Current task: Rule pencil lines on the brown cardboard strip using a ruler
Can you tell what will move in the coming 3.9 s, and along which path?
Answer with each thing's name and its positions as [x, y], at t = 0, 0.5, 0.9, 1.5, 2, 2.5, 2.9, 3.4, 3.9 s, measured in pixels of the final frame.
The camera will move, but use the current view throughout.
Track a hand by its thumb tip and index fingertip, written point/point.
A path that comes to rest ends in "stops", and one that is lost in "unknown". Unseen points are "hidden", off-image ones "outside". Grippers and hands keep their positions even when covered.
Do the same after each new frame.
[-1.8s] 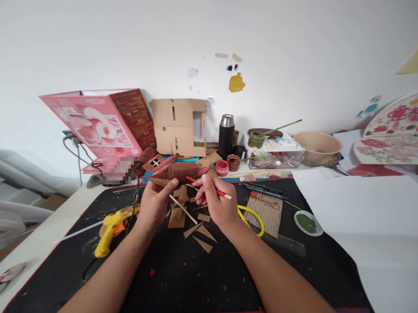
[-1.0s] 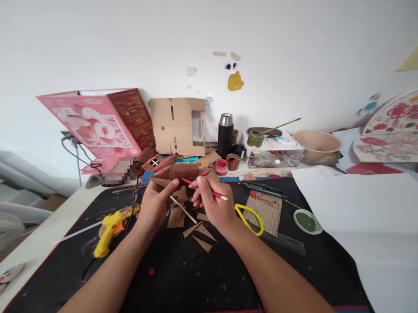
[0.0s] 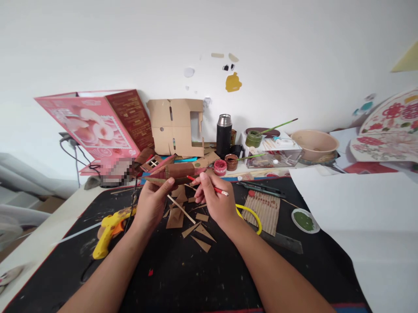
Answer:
right hand: [202, 172]/[194, 185] [204, 170]/[195, 184] [203, 170]/[195, 185] [211, 167]/[200, 180] [206, 170]/[196, 183] stops

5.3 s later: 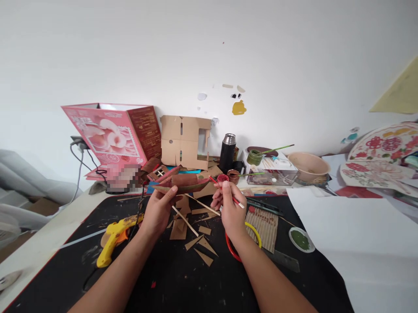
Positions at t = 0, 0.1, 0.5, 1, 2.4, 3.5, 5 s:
brown painted cardboard boat: [184, 184] [184, 184] [186, 191] [197, 193] [195, 200] [175, 191] [182, 183]
red pencil: [227, 193] [226, 192] [224, 190] [221, 192] [216, 191] [210, 195] [228, 189]
left hand: [177, 186]/[175, 183] [177, 185]/[175, 181] [189, 202]/[180, 184] [190, 206]/[200, 195] [181, 193]/[187, 182] [173, 184]/[177, 178] [160, 177]/[168, 177]
right hand: [226, 180]/[215, 188] [225, 179]/[214, 188] [221, 179]/[212, 186] [219, 181]/[203, 186] [205, 187]/[205, 188] [203, 188]/[199, 193] [223, 176]/[216, 186]

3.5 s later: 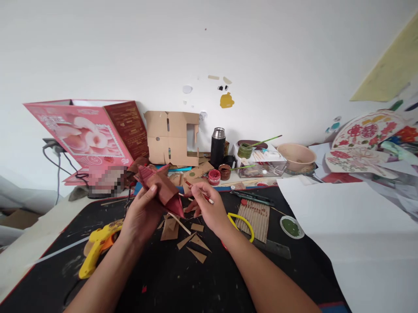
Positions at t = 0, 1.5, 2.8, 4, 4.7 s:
brown painted cardboard boat: [162, 190] [170, 182] [172, 183] stops
red pencil: [199, 191] [218, 184] [202, 199] [202, 198] [204, 196]
left hand: [159, 183]/[164, 176] [145, 176]/[154, 176] [157, 182]/[159, 184] stops
right hand: [191, 185]/[189, 191] [212, 171]/[206, 182] [197, 189]/[185, 197] [197, 187]/[185, 197] [199, 185]/[188, 196]

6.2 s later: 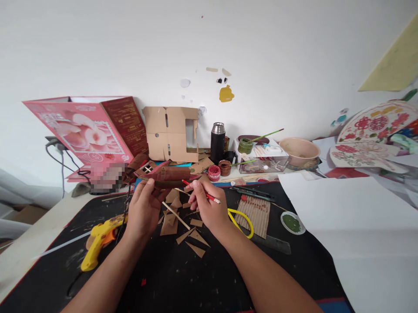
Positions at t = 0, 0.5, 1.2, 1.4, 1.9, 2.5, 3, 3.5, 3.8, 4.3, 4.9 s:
brown painted cardboard boat: [172, 178] [172, 178] [171, 174] [176, 175] [181, 180] [177, 190] [174, 184] [174, 184] [179, 189] [172, 198] [171, 198]
red pencil: [201, 191] [206, 188] [214, 180] [215, 182] [218, 183] [206, 188] [209, 187] [208, 187] [208, 189] [200, 193] [200, 193]
left hand: [154, 177]/[157, 179] [152, 176]/[159, 173] [144, 174]/[153, 175] [149, 176]/[161, 172] [150, 188]/[132, 164] [179, 200]/[176, 179] [175, 194]/[169, 175] [174, 194]/[171, 174] [180, 198]/[176, 176] [166, 191]/[174, 184] [166, 194]/[174, 184]
right hand: [195, 180]/[186, 191] [200, 177]/[191, 186] [204, 170]/[202, 175] [205, 169]/[201, 176] [204, 168]/[200, 180] [192, 178]/[192, 187] [196, 175]/[196, 186] [196, 176]/[196, 186] [195, 176]/[193, 185] [184, 182]/[186, 189] [183, 184]/[184, 191]

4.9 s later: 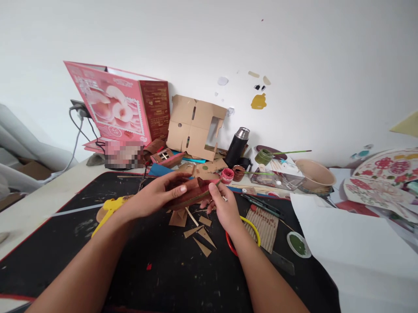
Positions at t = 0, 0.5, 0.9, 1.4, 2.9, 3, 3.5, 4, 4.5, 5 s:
brown painted cardboard boat: [192, 192] [193, 195] [190, 202] [181, 177] [188, 191] [189, 191] [188, 191] [190, 193] stops
left hand: [191, 188]/[194, 178] [194, 191]/[196, 187] [196, 197]/[199, 191] [177, 166]/[186, 168] [192, 177]/[195, 178] [192, 177]/[194, 177] [194, 177]/[196, 177] [192, 178]/[196, 185] [196, 182]/[201, 188] [201, 197]/[202, 186]
right hand: [209, 181]/[203, 187] [208, 181]/[202, 187] [208, 181]/[201, 191] [217, 176]/[209, 182] [221, 185]/[208, 198] [220, 186]/[208, 198] [220, 185]/[208, 197] [218, 183]/[211, 188] [205, 191]/[199, 190] [205, 191]/[198, 190]

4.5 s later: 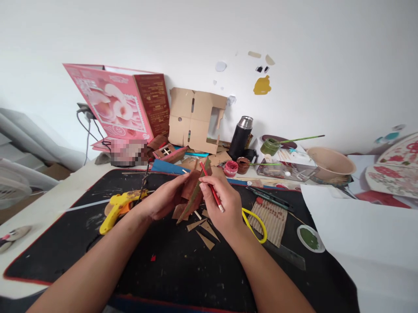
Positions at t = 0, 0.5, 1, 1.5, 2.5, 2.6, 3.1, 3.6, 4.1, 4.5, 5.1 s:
red pencil: [212, 187] [212, 187] [224, 188] [218, 190] [216, 191] [218, 190] [214, 193] [214, 194] [217, 191] [213, 195] [218, 190]
left hand: [195, 176]/[202, 181] [200, 191]/[202, 179] [197, 185]/[199, 173] [198, 188]/[197, 170] stops
right hand: [203, 184]/[197, 183] [203, 184]/[197, 183] [221, 175]/[210, 186] [213, 179]/[204, 191] [209, 180]/[202, 194] [210, 180]/[203, 193] [207, 182]/[201, 196] [206, 182]/[200, 198] [208, 180]/[203, 193] [206, 181]/[201, 199] [210, 178]/[205, 192]

